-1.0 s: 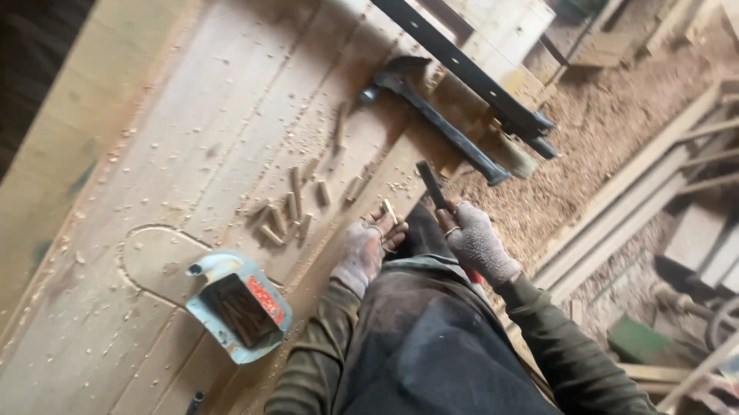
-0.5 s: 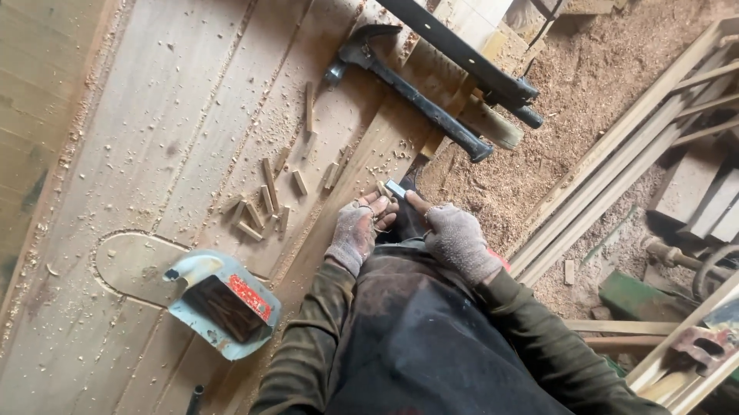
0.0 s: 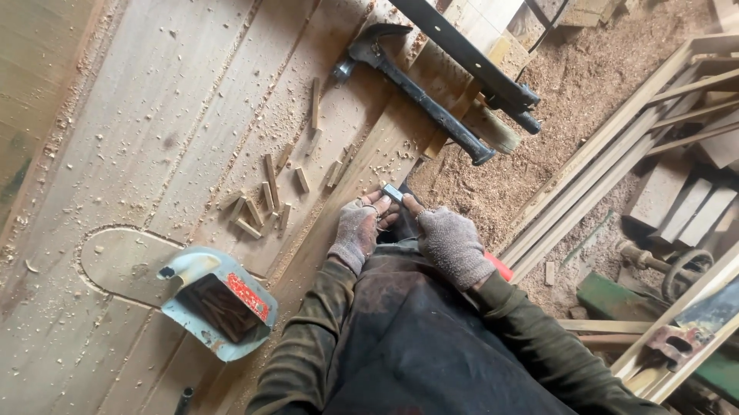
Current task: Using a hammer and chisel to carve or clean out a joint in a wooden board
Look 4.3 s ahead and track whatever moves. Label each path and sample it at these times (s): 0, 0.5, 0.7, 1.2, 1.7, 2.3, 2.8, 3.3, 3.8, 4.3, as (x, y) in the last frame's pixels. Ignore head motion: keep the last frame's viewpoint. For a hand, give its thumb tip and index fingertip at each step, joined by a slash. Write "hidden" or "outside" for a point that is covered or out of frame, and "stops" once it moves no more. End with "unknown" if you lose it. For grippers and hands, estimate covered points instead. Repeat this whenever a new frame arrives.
steel chisel with red handle: (439, 226) (433, 224) (438, 222) (434, 228) (429, 224) (435, 232) (434, 230) (423, 225) (430, 229) (435, 231)
small wooden peg: (385, 194) (384, 195) (386, 192) (382, 194) (382, 196) (383, 190) (382, 189) (370, 188) (372, 186) (381, 191)
right hand: (425, 234)/(404, 194) (417, 222)/(397, 194) (431, 225)/(411, 195) (422, 237)/(401, 197) (416, 226)/(398, 190) (424, 241)/(405, 202) (418, 238)/(401, 195) (405, 227)/(388, 192) (421, 232)/(399, 210) (422, 234)/(402, 207)

